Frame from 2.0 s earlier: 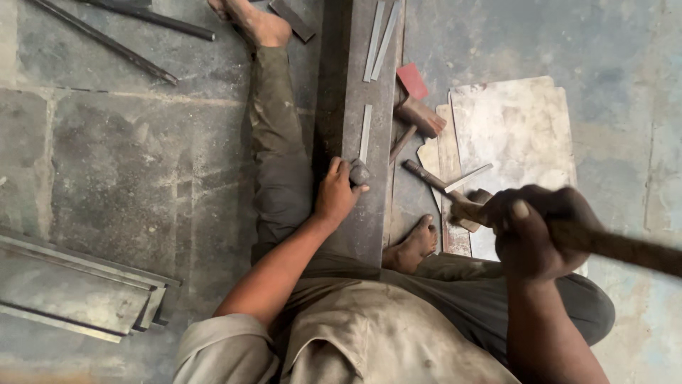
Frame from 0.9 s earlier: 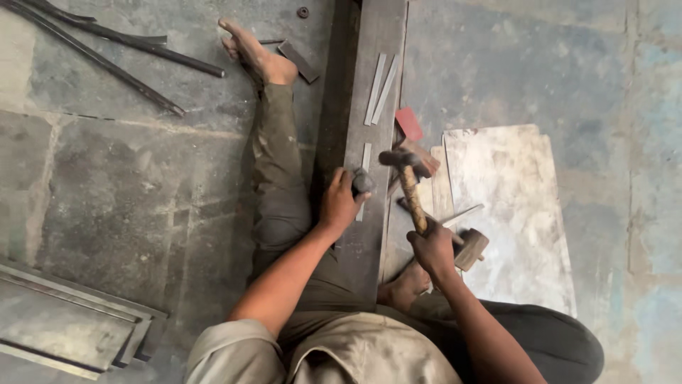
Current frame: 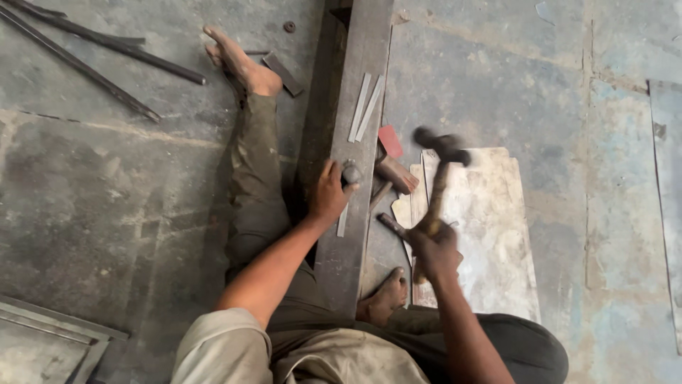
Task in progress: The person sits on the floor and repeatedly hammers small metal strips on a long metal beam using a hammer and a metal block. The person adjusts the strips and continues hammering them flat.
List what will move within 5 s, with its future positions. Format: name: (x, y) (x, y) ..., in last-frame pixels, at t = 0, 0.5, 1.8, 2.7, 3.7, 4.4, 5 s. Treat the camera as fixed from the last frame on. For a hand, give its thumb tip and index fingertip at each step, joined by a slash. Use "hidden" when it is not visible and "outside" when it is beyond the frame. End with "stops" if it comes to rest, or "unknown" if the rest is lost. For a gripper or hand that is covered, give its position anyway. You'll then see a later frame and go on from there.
ball-peen hammer: (438, 192) (422, 212) (434, 219) (405, 193) (395, 240) (384, 256) (383, 257)
metal block with round knob: (351, 175) (352, 164) (402, 255) stops
thin metal strip: (344, 209) (344, 209) (344, 209) (344, 209) (344, 182) (342, 134) (349, 110)
left hand: (358, 186)/(338, 160) (360, 173)/(341, 147) (382, 250)/(367, 233) (380, 252)/(362, 241) (380, 230)/(382, 204) (354, 174)/(343, 144) (366, 161)/(340, 124)
right hand: (409, 230)/(415, 233) (400, 229)/(401, 238) (418, 233)/(427, 241) (395, 208)/(397, 218) (376, 237)/(376, 244) (370, 247)/(384, 253) (424, 232)/(440, 242)

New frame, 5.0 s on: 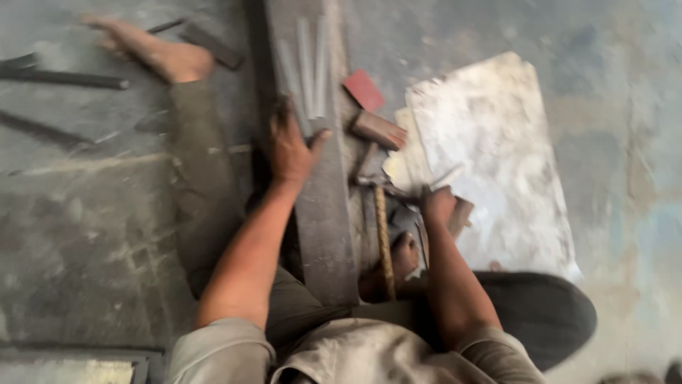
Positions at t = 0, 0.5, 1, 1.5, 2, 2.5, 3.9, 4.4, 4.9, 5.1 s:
metal block with round knob: (403, 218) (403, 218) (403, 218) hidden hidden hidden hidden (360, 196) (278, 224) (273, 222)
thin metal strip: (447, 178) (433, 153) (323, 179) (344, 212) (308, 186) (303, 186) (319, 182) (313, 199) (316, 204) (316, 204)
left hand: (331, 131)/(286, 96) (317, 116)/(285, 87) (308, 187)/(303, 173) (322, 208)/(326, 200) (303, 194)/(302, 189) (314, 187)/(301, 176) (330, 188)/(312, 166) (355, 227)/(331, 194) (292, 220)/(286, 206) (270, 211)/(273, 211)
right hand: (424, 181)/(444, 187) (418, 164)/(431, 163) (336, 193)/(338, 184) (359, 204)/(362, 193) (368, 208)/(384, 194) (371, 204)/(385, 200) (393, 219)/(399, 199) (370, 186)/(359, 183) (367, 182)/(387, 187) (364, 223)/(372, 231)

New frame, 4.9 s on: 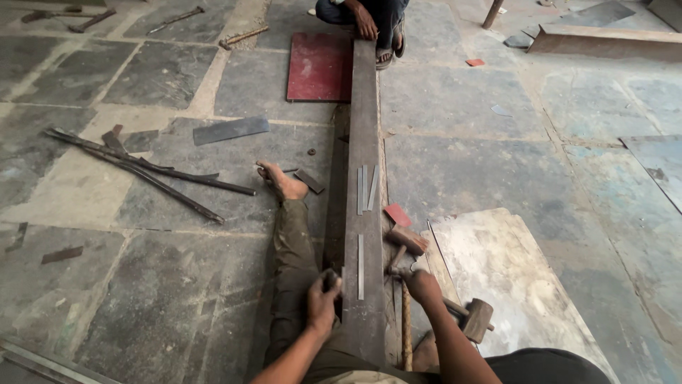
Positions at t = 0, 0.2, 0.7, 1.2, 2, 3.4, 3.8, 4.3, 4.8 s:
ball-peen hammer: (406, 315) (402, 312) (399, 299) (427, 253) (437, 312) (397, 322) (399, 323) (396, 326) (400, 334)
metal block with round knob: (329, 282) (326, 276) (332, 278) (328, 274) (331, 267) (329, 266) (329, 266) (330, 268) (350, 257)
left hand: (340, 280)/(337, 273) (327, 268)/(327, 272) (332, 267)/(333, 270) (329, 262)/(333, 268) (337, 263)/(333, 265) (328, 263)/(329, 264) (328, 262)/(330, 265) (330, 266)/(328, 266) (357, 267)/(343, 255)
right hand: (398, 267)/(415, 279) (395, 312)/(402, 326) (380, 311)/(381, 302) (424, 247)/(438, 231) (397, 302)/(396, 296) (368, 333)/(381, 338) (370, 334)/(381, 340) (366, 336)/(376, 337) (367, 337)/(376, 334)

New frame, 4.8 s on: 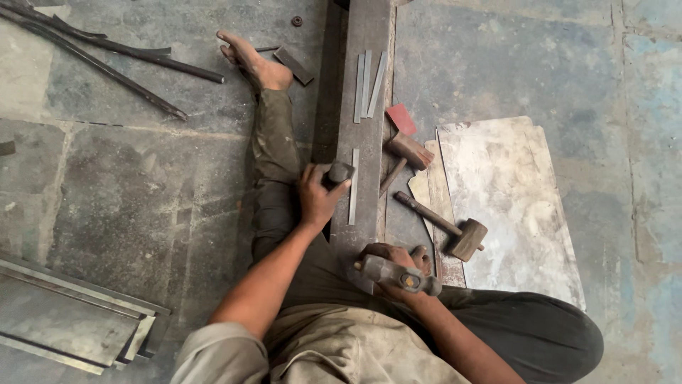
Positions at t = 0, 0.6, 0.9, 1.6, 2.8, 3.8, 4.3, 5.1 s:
ball-peen hammer: (392, 274) (409, 250) (428, 182) (401, 191) (623, 231) (593, 241) (418, 190) (383, 199)
metal block with round knob: (340, 174) (354, 156) (355, 156) (357, 156) (357, 172) (354, 193) (353, 192) (366, 207)
left hand: (348, 183)/(332, 168) (363, 168)/(349, 145) (364, 170)/(350, 143) (367, 168)/(352, 148) (367, 185)/(353, 161) (361, 206)/(348, 181) (363, 204)/(349, 180) (374, 220)/(361, 196)
right hand: (355, 266)/(364, 259) (369, 255)/(382, 265) (406, 222)/(416, 216) (401, 212)/(404, 213) (528, 220)/(559, 203) (657, 281)/(634, 275) (415, 232)/(423, 230) (391, 232)/(403, 230)

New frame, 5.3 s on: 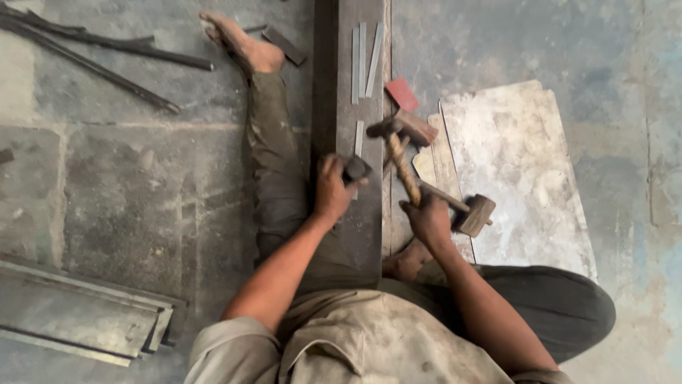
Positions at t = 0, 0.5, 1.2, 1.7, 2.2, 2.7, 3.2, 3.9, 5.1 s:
ball-peen hammer: (404, 169) (601, 230) (591, 205) (400, 195) (597, 240) (459, 169) (558, 273) (418, 204) (411, 195)
metal block with round knob: (356, 169) (355, 167) (351, 177) (354, 183) (354, 191) (355, 190) (350, 183) (370, 225) (368, 240)
thin metal strip: (355, 66) (355, 66) (355, 66) (355, 66) (355, 66) (355, 66) (355, 66) (355, 66) (357, 140)
thin metal strip: (358, 153) (358, 153) (358, 153) (358, 153) (358, 153) (358, 153) (358, 153) (358, 153) (364, 169)
left hand: (367, 181)/(348, 159) (368, 181)/(349, 156) (364, 191)/(347, 166) (365, 194)/(345, 167) (364, 204)/(351, 180) (366, 201)/(351, 176) (362, 197)/(343, 176) (372, 217)/(365, 197) (357, 161)/(352, 138)
right hand: (401, 203)/(412, 197) (647, 282)/(651, 257) (497, 203)/(499, 202) (410, 227)/(415, 222) (622, 279)/(624, 271) (442, 210)/(448, 216) (470, 217)/(466, 219) (416, 209)/(428, 190) (371, 216)/(367, 199)

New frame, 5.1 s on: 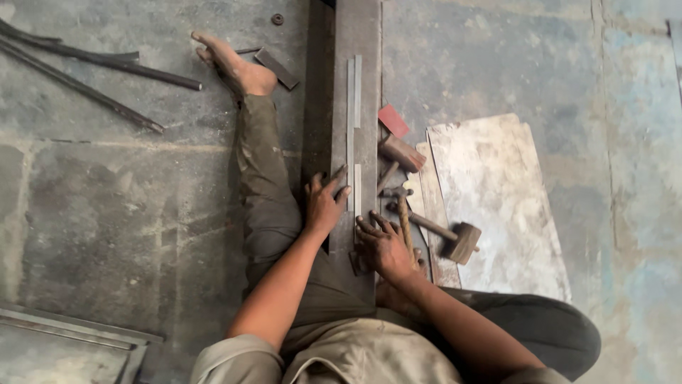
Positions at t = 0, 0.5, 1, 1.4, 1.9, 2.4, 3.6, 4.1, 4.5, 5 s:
thin metal strip: (351, 94) (351, 94) (351, 94) (351, 94) (351, 94) (351, 94) (356, 99) (358, 133) stops
thin metal strip: (358, 201) (356, 216) stops
left hand: (349, 190)/(345, 168) (348, 196)/(342, 167) (350, 199)/(345, 171) (352, 200)/(346, 171) (350, 199)/(345, 171) (342, 187)/(344, 172) (343, 175)/(345, 175) (346, 183)/(344, 174) stops
right hand: (364, 247)/(359, 230) (355, 255)/(362, 213) (356, 255)/(360, 212) (356, 254)/(360, 210) (357, 252)/(360, 210) (368, 231)/(365, 210) (372, 146)/(365, 137) (364, 179)/(360, 163) stops

